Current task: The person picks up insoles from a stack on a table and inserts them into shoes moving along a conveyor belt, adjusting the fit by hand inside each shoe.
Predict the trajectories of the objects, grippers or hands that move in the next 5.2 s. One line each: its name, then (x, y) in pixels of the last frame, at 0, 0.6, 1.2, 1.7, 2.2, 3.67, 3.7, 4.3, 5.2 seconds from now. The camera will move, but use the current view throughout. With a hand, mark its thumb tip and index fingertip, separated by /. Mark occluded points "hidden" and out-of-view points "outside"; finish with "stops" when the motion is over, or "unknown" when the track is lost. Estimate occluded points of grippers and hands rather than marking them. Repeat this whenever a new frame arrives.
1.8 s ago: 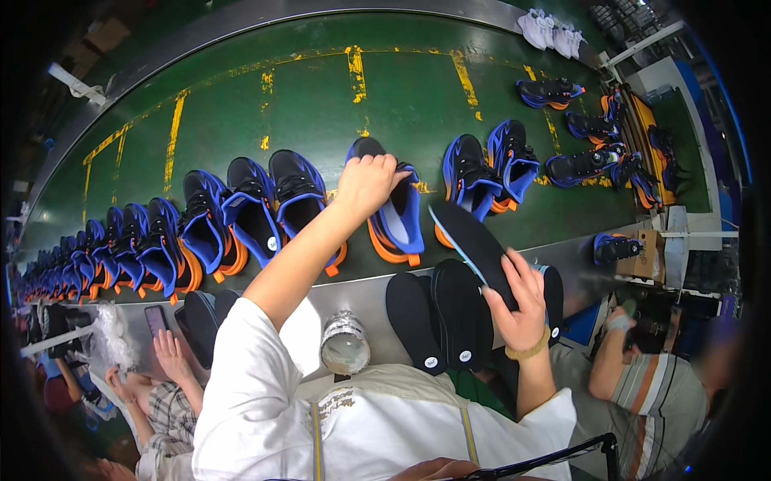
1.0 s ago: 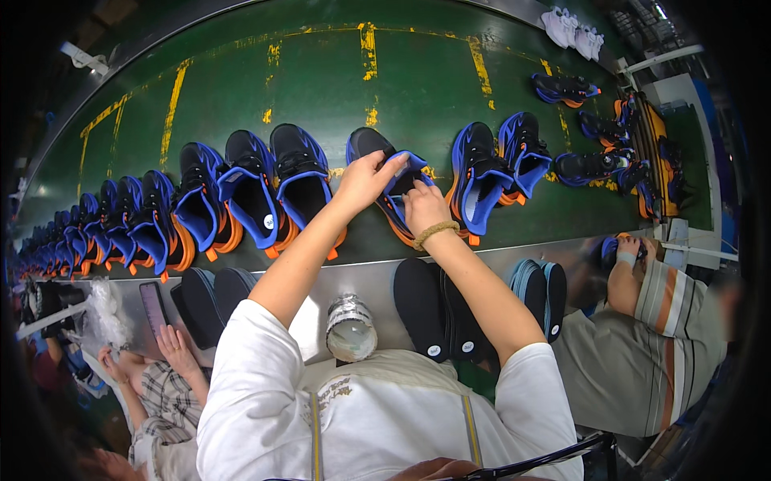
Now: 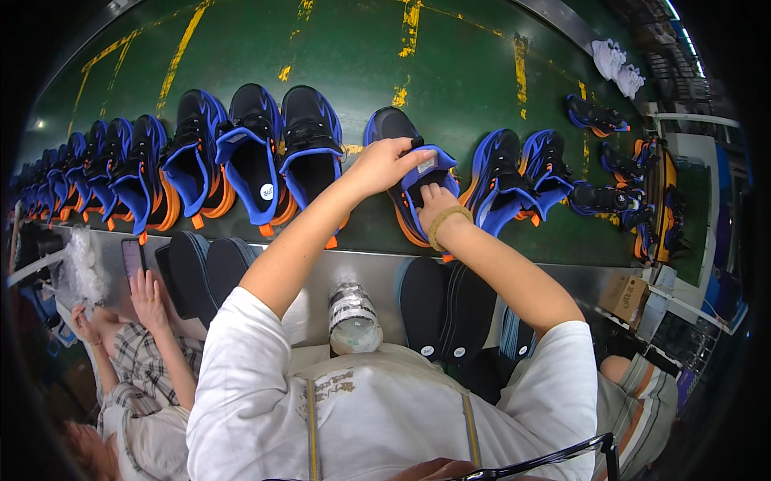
black, blue and orange sneaker: (410, 174) (404, 167) (409, 171) (396, 176) (387, 164) stops
black, blue and orange sneaker: (495, 180) (495, 180) (495, 180) (495, 180) (495, 180) (451, 179) stops
black insole with blue underside: (423, 190) (424, 192) (425, 193) (410, 193) (403, 189) stops
black insole with blue underside: (470, 313) (470, 313) (470, 313) (470, 313) (487, 302) (465, 193) (466, 193) (458, 191) (457, 201)
left hand: (426, 154)/(407, 160) (445, 181)/(435, 159) (419, 163)/(420, 142) (388, 165)/(387, 150) (373, 97)/(362, 112) (477, 162)/(463, 161) (478, 161)/(464, 160) (474, 158)/(462, 161) (469, 175)/(476, 162)
right hand: (417, 212)/(421, 207) (405, 200)/(399, 180) (417, 240)/(428, 225) (411, 256)/(417, 235) (466, 325)/(487, 307) (462, 211)/(464, 202) (464, 213)/(468, 203) (455, 200)/(457, 197) (455, 239)/(465, 233)

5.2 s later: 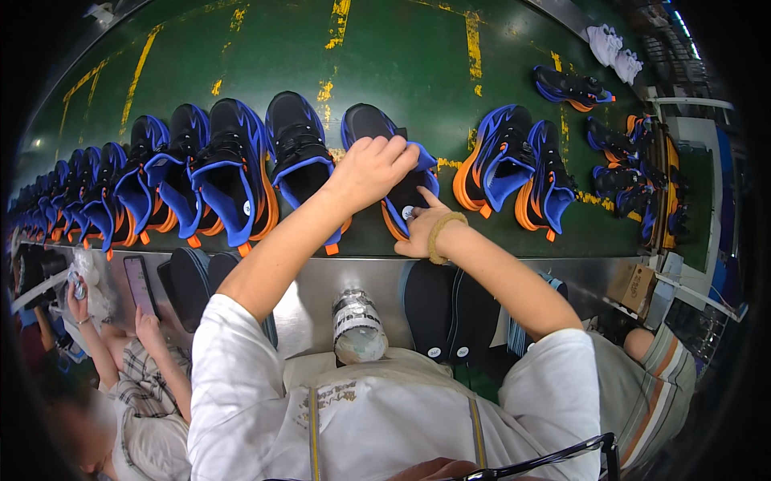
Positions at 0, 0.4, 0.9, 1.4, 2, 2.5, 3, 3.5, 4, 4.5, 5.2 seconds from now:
black, blue and orange sneaker: (495, 159) (495, 159) (495, 159) (509, 163) (468, 183) (455, 175) (458, 179) (453, 177) (451, 177) (455, 182) (455, 182)
black insole with blue underside: (406, 196) (408, 214) (410, 202) stops
black insole with blue underside: (428, 309) (428, 309) (436, 303) (439, 301) (550, 228) (470, 187) (467, 192) (459, 188) (457, 188) (462, 214) (453, 198)
left hand: (404, 165)/(408, 149) (389, 200)/(386, 187) (383, 140)/(381, 145) (502, 156)/(502, 129) (481, 162)/(462, 154) (477, 147)/(451, 154) (482, 158)/(452, 165) (479, 157)/(455, 154) (469, 167)/(476, 152) (462, 203)/(489, 179) (462, 160)/(460, 148)
right hand: (402, 239)/(420, 231) (415, 275)/(419, 259) (419, 316)/(436, 296) (430, 339)/(449, 317) (550, 273)/(554, 266) (465, 196)/(466, 195) (472, 219)/(470, 215) (454, 207)/(457, 196) (455, 223)/(456, 206) (468, 262)/(475, 255) (523, 219)/(529, 211)

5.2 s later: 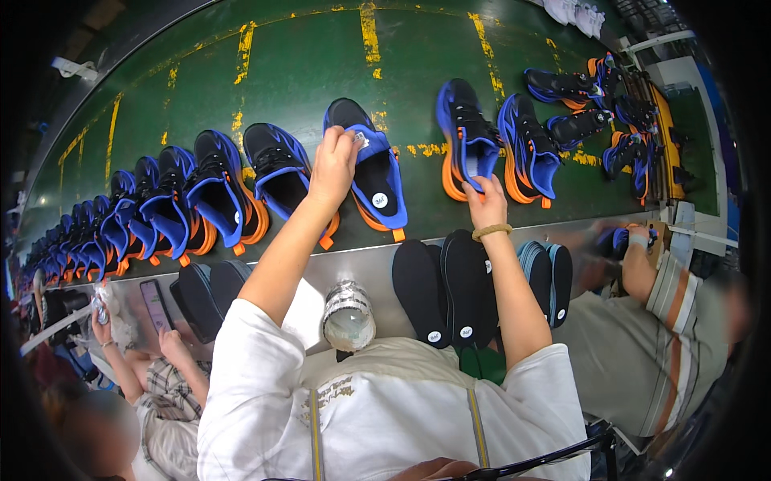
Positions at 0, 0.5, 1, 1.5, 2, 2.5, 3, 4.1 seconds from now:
black, blue and orange sneaker: (467, 139) (432, 158) (432, 158) (426, 158) (422, 160) stops
black insole with blue underside: (465, 286) (469, 280) (521, 267) (486, 213) (451, 193) (444, 178) (429, 175) (439, 182)
left hand: (359, 143)/(353, 133) (373, 157)/(365, 160) (421, 159)/(424, 155) (444, 132)/(426, 134) (437, 136)/(421, 143) (442, 144)/(421, 144) (440, 144)/(417, 151) (436, 156)/(430, 145)
right hand: (462, 188)/(469, 179) (461, 310)/(480, 286) (522, 289)/(526, 282) (479, 204)/(481, 205) (449, 182)/(453, 183) (448, 206)/(455, 200) (431, 183)/(434, 181) (454, 223)/(459, 216)

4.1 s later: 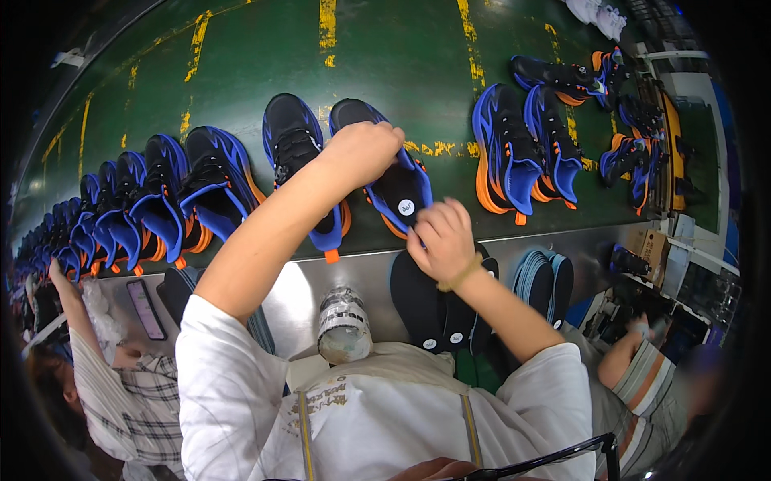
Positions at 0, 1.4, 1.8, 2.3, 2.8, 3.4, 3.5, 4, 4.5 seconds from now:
black, blue and orange sneaker: (506, 152) (506, 152) (502, 151) (449, 157) (454, 158) (454, 161) (449, 162) (454, 160) (461, 174)
black insole with blue underside: (416, 302) (497, 297) (583, 205) (482, 175) (477, 179) (467, 173) (461, 173) (469, 182) (490, 203)
left hand: (394, 159)/(387, 145) (477, 147)/(467, 120) (521, 143)/(516, 118) (466, 114)/(457, 135) (477, 126)/(458, 125) (473, 131)/(457, 138) (473, 133)/(458, 138) (472, 150)/(466, 117) (477, 184)/(466, 167)
right hand: (413, 237)/(419, 230) (498, 332)/(506, 309) (575, 257)/(577, 253) (492, 199)/(491, 198) (478, 211)/(483, 196) (458, 187)/(458, 186) (458, 191)/(457, 185) (469, 221)/(479, 217) (483, 260)/(488, 251)

